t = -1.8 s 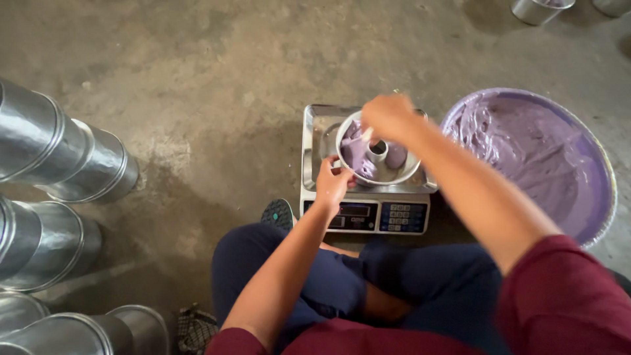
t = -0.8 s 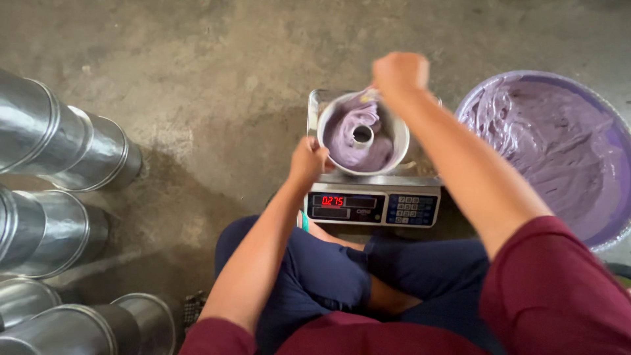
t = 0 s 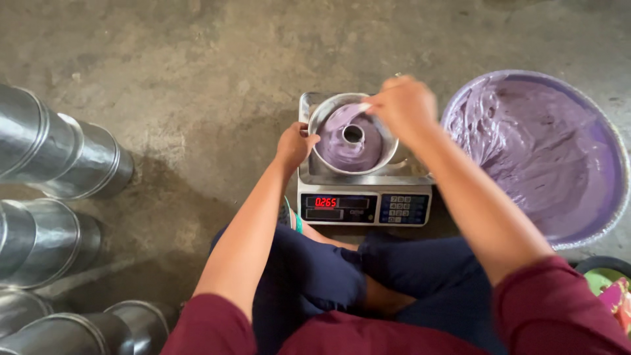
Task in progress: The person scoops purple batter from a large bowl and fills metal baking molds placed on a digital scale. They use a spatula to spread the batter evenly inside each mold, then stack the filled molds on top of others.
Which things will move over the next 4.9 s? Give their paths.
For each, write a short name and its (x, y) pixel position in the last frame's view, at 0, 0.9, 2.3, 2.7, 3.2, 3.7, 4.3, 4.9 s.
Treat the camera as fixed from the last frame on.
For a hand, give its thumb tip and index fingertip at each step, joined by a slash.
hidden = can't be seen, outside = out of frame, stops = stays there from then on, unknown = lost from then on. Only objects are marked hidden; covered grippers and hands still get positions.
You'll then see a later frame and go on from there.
white batter-coated spatula: (359, 108) (389, 123) (397, 117) (420, 116) (467, 158) (450, 121) (362, 96) (369, 26)
metal tube cake mold: (353, 134) (355, 124) (363, 131) (367, 136) (363, 128) (363, 128) (351, 128) (249, 67)
left hand: (318, 135)/(308, 124) (341, 155)/(337, 157) (330, 147)/(321, 141) (330, 150)/(313, 141) (426, 184)/(424, 186) (351, 189)/(350, 186) (332, 144)/(326, 146) (238, 87)/(237, 87)
right hand: (373, 113)/(372, 108) (410, 139)/(407, 129) (410, 148)/(404, 146) (433, 147)/(434, 134) (490, 167)/(484, 167) (461, 159)/(456, 148) (378, 129)/(367, 123) (379, 63)/(369, 52)

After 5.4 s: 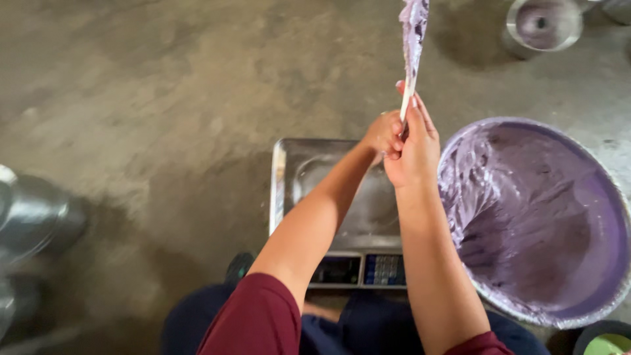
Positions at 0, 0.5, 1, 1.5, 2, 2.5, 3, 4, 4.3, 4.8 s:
white batter-coated spatula: (411, 61) (252, 171) (184, 207) (4, 306) outside outside (38, 245) (284, 124) (303, 122) (310, 118)
metal tube cake mold: hidden outside outside outside outside outside outside (59, 206) (94, 185) (51, 236)
stack of metal tube molds: outside outside outside outside outside outside outside (201, 170) (223, 156) (218, 139)
left hand: (408, 114)/(411, 125) (294, 229)/(295, 220) (218, 263)/(215, 244) outside outside outside outside (203, 213)/(193, 194) (213, 202)/(203, 183) (188, 206)/(185, 198)
right hand: (412, 102)/(402, 85) (275, 214)/(256, 200) (221, 254)/(198, 236) (54, 350)/(71, 343) outside outside (56, 300)/(72, 290) (253, 171)/(273, 176) (266, 165)/(285, 171) (275, 160)/(290, 162)

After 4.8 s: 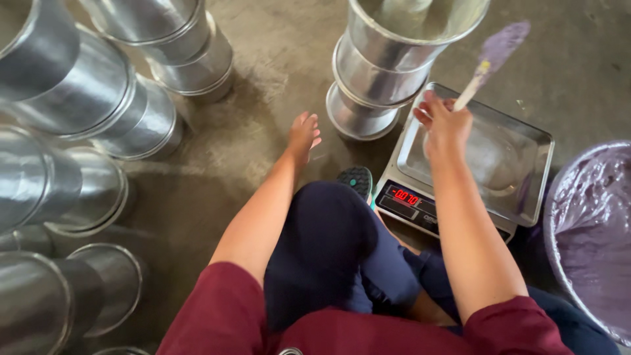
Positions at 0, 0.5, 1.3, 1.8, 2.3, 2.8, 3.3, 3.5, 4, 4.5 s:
white batter-coated spatula: (487, 65) (313, 67) outside outside (120, 144) (294, 89) (351, 54) (355, 53) (367, 46) (19, 93)
stack of metal tube molds: (54, 301) (54, 301) outside outside (76, 243) (211, 154) (260, 106) (263, 100) (259, 84) (259, 84)
left hand: (314, 117)/(308, 112) (207, 205)/(208, 197) (135, 269)/(136, 266) (132, 271)/(134, 268) (191, 246)/(188, 240) (243, 194)/(246, 194) (268, 161)/(270, 160) (268, 157)/(269, 155) (249, 162)/(246, 162) (111, 208)/(118, 204)
right hand: (431, 94)/(442, 101) (282, 129)/(297, 137) outside outside (87, 179)/(126, 179) (252, 117)/(280, 128) (306, 74)/(329, 90) (313, 66)/(334, 81) (312, 46)/(334, 69) outside/(26, 125)

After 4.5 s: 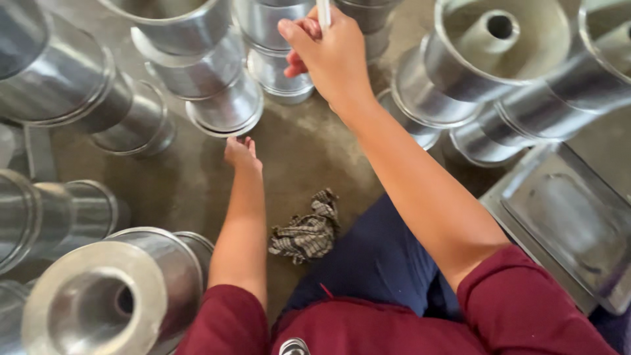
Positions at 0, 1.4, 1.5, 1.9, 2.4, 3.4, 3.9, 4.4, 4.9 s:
white batter-coated spatula: (323, 12) hidden hidden (361, 77) (476, 96) (554, 146) outside outside outside
metal tube cake mold: (606, 44) (606, 44) (606, 44) (606, 44) (606, 44) (606, 44) (606, 44) (574, 102) outside
stack of metal tube molds: (197, 64) (190, 94) (196, 104) (279, 139) (342, 145) (335, 135) stops
left hand: (232, 135)/(237, 134) (222, 140)/(201, 146) (230, 152)/(210, 157) (285, 185)/(264, 182) (327, 187)/(306, 182) (306, 183)/(265, 166) (549, 218)/(556, 200) (566, 69)/(531, 78) (618, 141)/(602, 142)
right hand: (283, 22)/(307, 39) (186, 28)/(191, 41) (195, 44)/(205, 53) (322, 106)/(349, 115) (422, 123)/(442, 140) (495, 151)/(500, 170) (622, 280)/(620, 298) outside/(629, 326) outside

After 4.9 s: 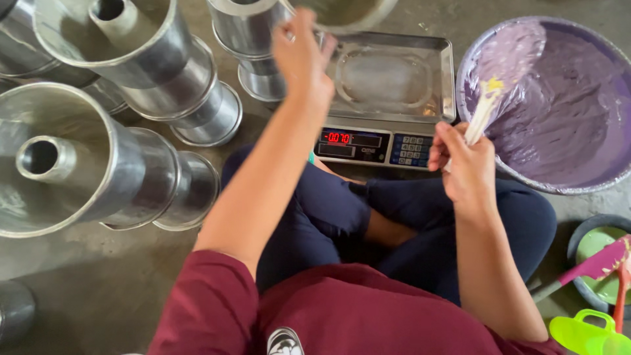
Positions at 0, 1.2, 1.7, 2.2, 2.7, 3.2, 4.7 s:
white batter-coated spatula: (496, 81) (523, 110) (500, 106) (532, 132) (486, 120) (476, 144) (533, 49)
metal tube cake mold: (340, 10) (403, 67) (403, 67) (397, 72) (399, 70) (408, 81) (479, 94)
left hand: (305, 18)/(303, 25) (412, 171)/(419, 167) (416, 165)/(425, 162) (362, 91)/(357, 96) (364, 94)/(367, 98) (374, 101)/(364, 101) (447, 101)/(437, 103)
right hand: (443, 126)/(443, 137) (472, 139)/(473, 151) (510, 136)/(484, 139) (554, 145)/(548, 138) (522, 128)/(502, 123) (494, 153)/(486, 153) (588, 57)/(582, 57)

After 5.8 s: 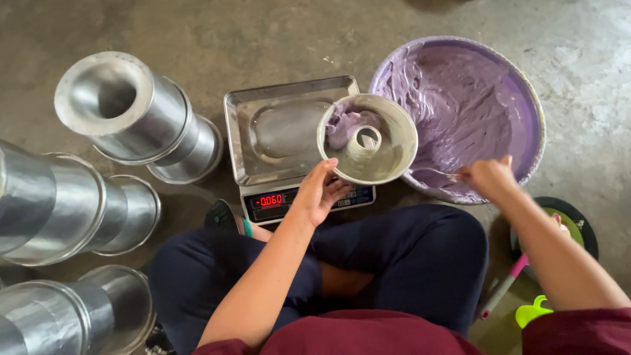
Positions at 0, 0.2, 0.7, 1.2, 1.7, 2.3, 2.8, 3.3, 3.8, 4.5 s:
white batter-coated spatula: (439, 175) (482, 154) (408, 147) (434, 95) (413, 96) (359, 74) (381, 74) (440, 88) (471, 103) (402, 139)
metal tube cake mold: (367, 139) (355, 137) (338, 132) (394, 130) (397, 131) (320, 126) (312, 135) stops
left hand: (331, 163)/(336, 163) (319, 163)/(324, 164) (317, 163)/(315, 154) (383, 156)/(376, 156) (376, 162)/(359, 152) (308, 164)/(304, 161) (262, 154)/(257, 143) (303, 159)/(301, 149) (406, 164)/(404, 157) (298, 171)/(288, 163)
right hand: (468, 168)/(464, 164) (495, 164)/(492, 166) (427, 160)/(419, 160) (480, 98)/(476, 96) (465, 100)/(458, 99) (370, 109)/(365, 103) (387, 109)/(384, 102) (445, 118)/(441, 108) (485, 135)/(484, 132) (428, 145)/(423, 144)

